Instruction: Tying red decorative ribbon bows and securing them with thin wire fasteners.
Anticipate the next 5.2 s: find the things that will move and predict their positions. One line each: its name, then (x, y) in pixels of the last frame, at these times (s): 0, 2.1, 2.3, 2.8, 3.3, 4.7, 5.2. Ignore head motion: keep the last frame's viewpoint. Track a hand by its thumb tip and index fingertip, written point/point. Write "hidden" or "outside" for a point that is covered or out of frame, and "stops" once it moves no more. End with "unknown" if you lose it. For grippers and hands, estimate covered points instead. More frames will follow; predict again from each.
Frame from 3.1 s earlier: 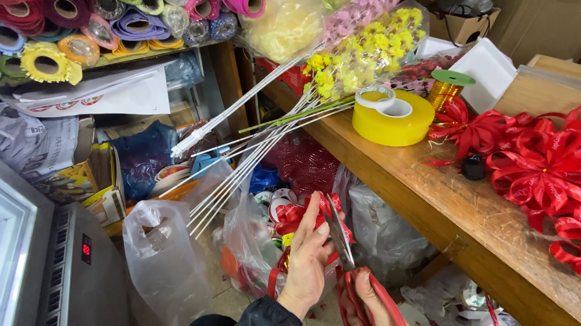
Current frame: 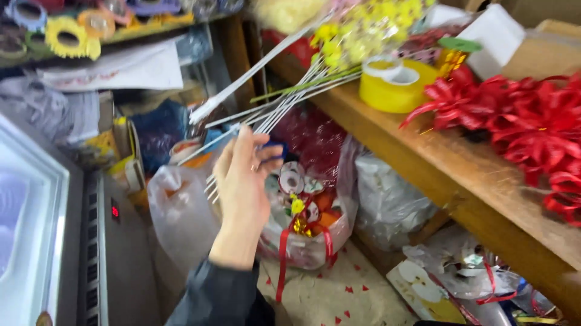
red printed ribbon length: (283, 255) (359, 203) (377, 206) (368, 198) (375, 208) (371, 200) (357, 196)
left hand: (245, 134)/(265, 144) (370, 228)/(388, 216) (379, 216)/(379, 208) (365, 197)/(366, 198) (371, 209)/(372, 200) (370, 203)/(368, 205) (360, 194)/(359, 194)
right hand: (524, 279)/(519, 247) (381, 194)/(379, 188) (406, 187)/(396, 188) (386, 183)/(376, 191) (379, 189)/(374, 186) (375, 193)/(372, 189) (365, 200)/(361, 192)

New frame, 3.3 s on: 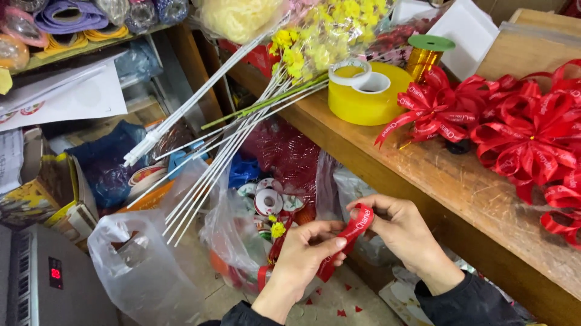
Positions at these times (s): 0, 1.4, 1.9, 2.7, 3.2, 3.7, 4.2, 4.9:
red printed ribbon length: (351, 231) (345, 224) (329, 220) (332, 219) (336, 221) (336, 223) (332, 223) (330, 224)
left hand: (346, 240)/(347, 227) (343, 233)/(342, 235) (331, 224)/(331, 223) (330, 225)/(329, 223) (335, 229)/(333, 223) (330, 233)/(336, 222) (328, 231)/(335, 213) (329, 233)/(335, 212)
right hand: (352, 214)/(347, 211) (348, 220)/(345, 215) (338, 229)/(333, 219) (337, 221)/(336, 226) (339, 222)/(342, 228) (339, 223)/(339, 227) stops

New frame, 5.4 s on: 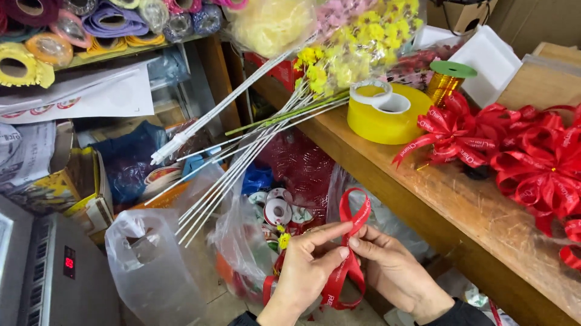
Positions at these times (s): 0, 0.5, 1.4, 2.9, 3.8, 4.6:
red printed ribbon length: (349, 242) (352, 248) (546, 225) (364, 270) (376, 262) (373, 266)
left hand: (346, 251)/(353, 224) (349, 258)/(360, 231) (310, 262)/(312, 265) (324, 249)/(310, 234) (357, 270)/(357, 243) (365, 280)/(365, 249)
right hand: (351, 243)/(346, 234) (351, 247)/(344, 242) outside (363, 265)/(360, 262) (372, 262)/(365, 254) (368, 263)/(360, 261)

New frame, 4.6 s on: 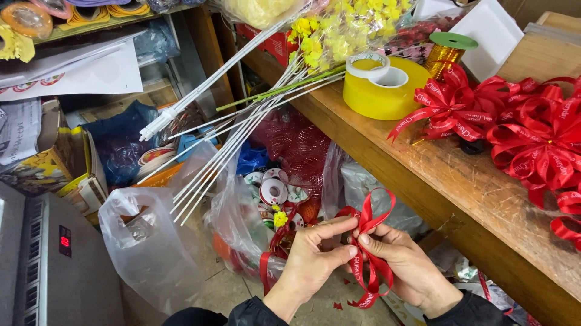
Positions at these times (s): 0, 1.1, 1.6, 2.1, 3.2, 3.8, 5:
red printed ribbon length: (365, 238) (434, 263) (473, 272) (433, 242) (373, 240) (370, 239) (433, 201)
left hand: (357, 252)/(358, 222) (346, 247)/(354, 239) (353, 243)/(352, 289) (355, 242)/(353, 236) (365, 252)/(368, 215) (359, 252)/(367, 215) (308, 215)/(323, 208)
right hand: (360, 236)/(353, 234) (425, 272)/(419, 272) (469, 279)/(465, 276) (423, 249)/(419, 247) (369, 242)/(359, 230) (363, 239)/(356, 217) (434, 200)/(435, 196)

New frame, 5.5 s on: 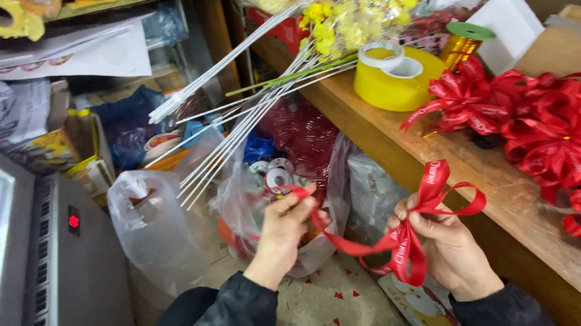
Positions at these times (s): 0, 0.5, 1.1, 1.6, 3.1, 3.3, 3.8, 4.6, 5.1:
red printed ribbon length: (413, 219) (386, 230) (374, 235) (374, 235) (418, 283) (443, 257) (397, 229) (379, 235) (377, 234)
left hand: (311, 200)/(314, 185) (342, 222)/(343, 199) (359, 241)/(363, 209) (363, 245)/(366, 209) (343, 249)/(350, 245) (335, 236)/(338, 230) (355, 238)/(362, 212) (366, 246)/(371, 214) (360, 247)/(372, 213)
right hand: (411, 217)/(410, 209) (379, 228)/(377, 223) (371, 235)/(364, 224) (371, 234)/(359, 224) (412, 294)/(428, 294) (437, 271)/(427, 262) (387, 234)/(382, 224) (373, 236)/(364, 223) (371, 236)/(368, 224)

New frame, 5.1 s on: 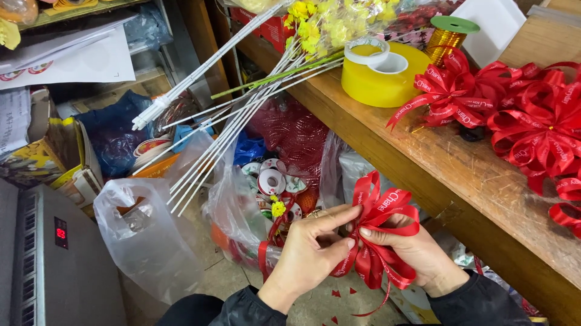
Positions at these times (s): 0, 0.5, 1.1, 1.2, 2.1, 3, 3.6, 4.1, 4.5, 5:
red printed ribbon length: (368, 229) (367, 229) (403, 199) (401, 200) (385, 227) (376, 232) (366, 235) (366, 235) (361, 251) (400, 254)
left hand: (351, 244)/(361, 209) (349, 242)/(360, 207) (344, 230)/(350, 228) (340, 221)/(368, 240) (321, 210)/(307, 193) (345, 241)/(348, 214) (352, 244)/(353, 213) (351, 245)/(356, 216) (334, 224)/(338, 210) (322, 238)/(331, 236)
right hand: (363, 232)/(360, 220) (360, 230)/(358, 220) (394, 198)/(394, 193) (393, 199)/(393, 193) (376, 229)/(374, 216) (366, 231)/(359, 230) (359, 235)/(348, 228) (359, 236)/(358, 228) (378, 241)/(365, 242) (412, 246)/(407, 246)

